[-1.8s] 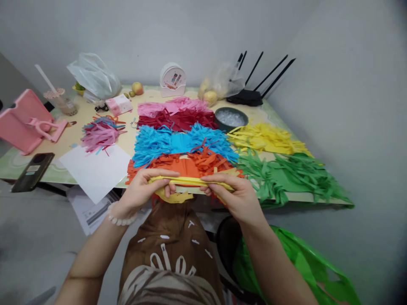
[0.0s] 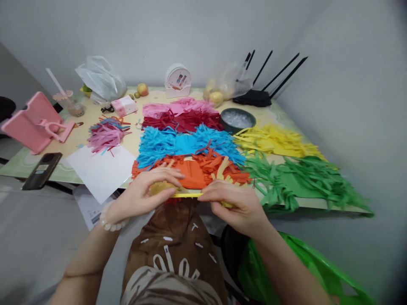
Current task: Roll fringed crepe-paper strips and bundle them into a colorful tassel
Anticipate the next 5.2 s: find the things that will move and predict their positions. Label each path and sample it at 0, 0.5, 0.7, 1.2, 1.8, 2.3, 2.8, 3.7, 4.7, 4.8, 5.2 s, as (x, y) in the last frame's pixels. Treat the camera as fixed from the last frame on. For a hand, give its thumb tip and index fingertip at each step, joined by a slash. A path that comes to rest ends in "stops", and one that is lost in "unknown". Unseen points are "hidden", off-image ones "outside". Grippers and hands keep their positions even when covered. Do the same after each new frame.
yellow fringed crepe-paper strip: (189, 195) (196, 193) (200, 212) (194, 193) (179, 175) (180, 176) (182, 186) (179, 218) (178, 209) stops
left hand: (176, 192)/(184, 192) (180, 191)/(186, 194) (178, 202)/(189, 202) (185, 187)/(193, 183) (166, 160)/(173, 170) (179, 157)/(184, 162) (184, 168)/(185, 176) (185, 199)/(179, 204) (177, 192)/(181, 196) stops
right hand: (212, 197)/(197, 204) (201, 199)/(189, 185) (186, 200)/(187, 211) (191, 187)/(187, 189) (235, 109)/(233, 114) (229, 106)/(231, 111) (192, 171)/(190, 168) (198, 202)/(195, 199) (190, 191)/(189, 192) (188, 191)/(187, 192) (182, 189)/(183, 191)

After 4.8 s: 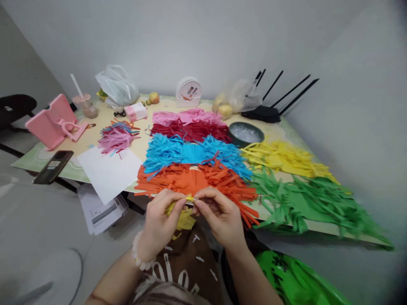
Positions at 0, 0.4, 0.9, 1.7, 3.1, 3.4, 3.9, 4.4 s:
green fringed crepe-paper strip: (311, 202) (311, 202) (311, 202) (311, 202) (311, 202) (332, 192) (325, 192) (328, 192)
left hand: (184, 199)/(187, 203) (185, 199)/(188, 202) (184, 198)/(184, 198) (186, 204)/(183, 209) (232, 148)/(229, 145) (332, 208)/(328, 204) (321, 203)/(313, 198) (331, 190)/(328, 191)
right hand: (196, 200)/(195, 201) (190, 197)/(191, 199) (188, 196)/(187, 196) (188, 193)/(189, 197) (336, 215)/(322, 204) (329, 206)/(331, 206) (332, 204)/(335, 205) (343, 210)/(325, 199)

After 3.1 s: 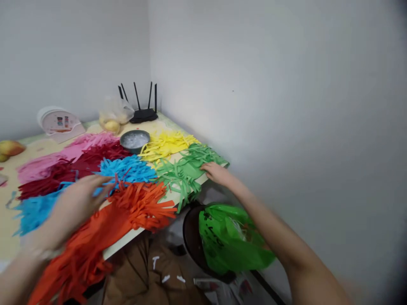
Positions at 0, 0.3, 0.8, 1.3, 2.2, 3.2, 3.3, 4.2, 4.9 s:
green fringed crepe-paper strip: (189, 168) (196, 162) (193, 164) (192, 164) (104, 144) (95, 220) (100, 220) (106, 228) (107, 231)
left hand: (110, 186)/(109, 182) (200, 175)/(198, 172) (198, 173)/(194, 171) (194, 163)/(195, 164) (59, 145)/(56, 150) (13, 284)/(23, 284) (2, 298)/(10, 280) (25, 296)/outside (34, 289)/outside
right hand: (207, 174)/(200, 171) (203, 170)/(204, 169) (202, 168)/(204, 168) (205, 170)/(198, 169) (197, 163)/(198, 167) (54, 254)/(53, 256) (74, 245)/(60, 251) (106, 249)/(75, 292) (74, 257)/(87, 259)

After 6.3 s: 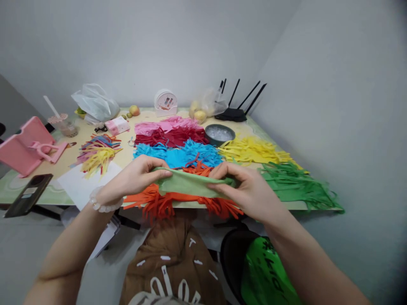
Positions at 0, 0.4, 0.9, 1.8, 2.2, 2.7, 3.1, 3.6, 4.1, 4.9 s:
green fringed crepe-paper strip: (189, 183) (189, 182) (188, 187) (186, 188) (187, 187) (186, 188) (185, 190) (185, 191) (190, 201) (187, 185)
left hand: (173, 173)/(166, 183) (172, 176)/(168, 180) (162, 183)/(170, 186) (171, 187)/(166, 189) (167, 187)/(170, 189) (172, 190)/(169, 188) (171, 190)/(171, 190) (166, 195)/(172, 199) (184, 199)/(185, 202) (178, 180)/(186, 176)
right hand: (208, 183)/(215, 187) (208, 178)/(211, 184) (210, 185)/(205, 186) (204, 187)/(206, 190) (204, 188)/(202, 188) (201, 190)/(197, 182) (199, 190)/(197, 188) (201, 194)/(199, 196) (207, 205)/(194, 207) (187, 181)/(183, 181)

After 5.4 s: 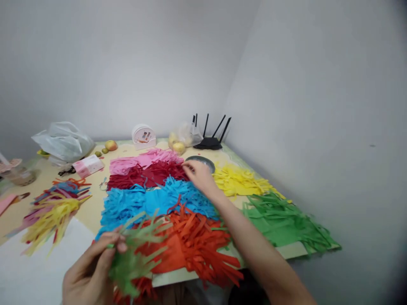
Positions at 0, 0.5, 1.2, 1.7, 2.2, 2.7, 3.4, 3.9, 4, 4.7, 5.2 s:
green fringed crepe-paper strip: (132, 256) (134, 256) outside outside outside outside outside outside outside outside outside
left hand: (118, 244)/(120, 242) (121, 245)/(121, 236) (149, 287)/(147, 288) outside outside (151, 303)/outside outside outside outside outside outside
right hand: (183, 174)/(180, 173) (189, 166)/(192, 165) (155, 289)/(159, 282) outside/(152, 303) outside/(155, 304) (154, 301)/(156, 300) outside/(157, 303) outside outside outside outside

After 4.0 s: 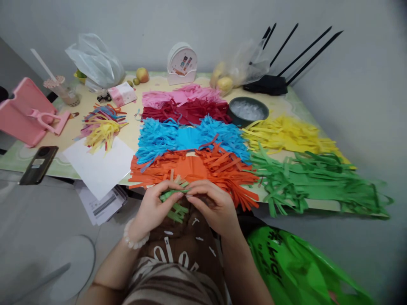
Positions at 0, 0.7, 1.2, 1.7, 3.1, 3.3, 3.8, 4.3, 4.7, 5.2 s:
green fringed crepe-paper strip: (177, 202) (183, 199) (182, 199) (185, 203) (177, 200) (172, 205) (88, 201) (89, 138) stops
left hand: (182, 194)/(183, 192) (183, 196)/(183, 199) (183, 193)/(187, 194) (187, 193)/(190, 193) (184, 195)/(180, 194) (184, 197)/(182, 193) (70, 174)/(75, 180) (120, 128)/(120, 130) (127, 137)/(128, 136) (193, 184)/(192, 178)
right hand: (188, 196)/(187, 196) (194, 200)/(190, 200) (194, 200)/(191, 200) (196, 192)/(196, 192) (189, 191)/(189, 189) (188, 191)/(187, 194) (169, 200)/(163, 198) (190, 191)/(186, 191) (206, 184)/(199, 180) (208, 181)/(206, 183)

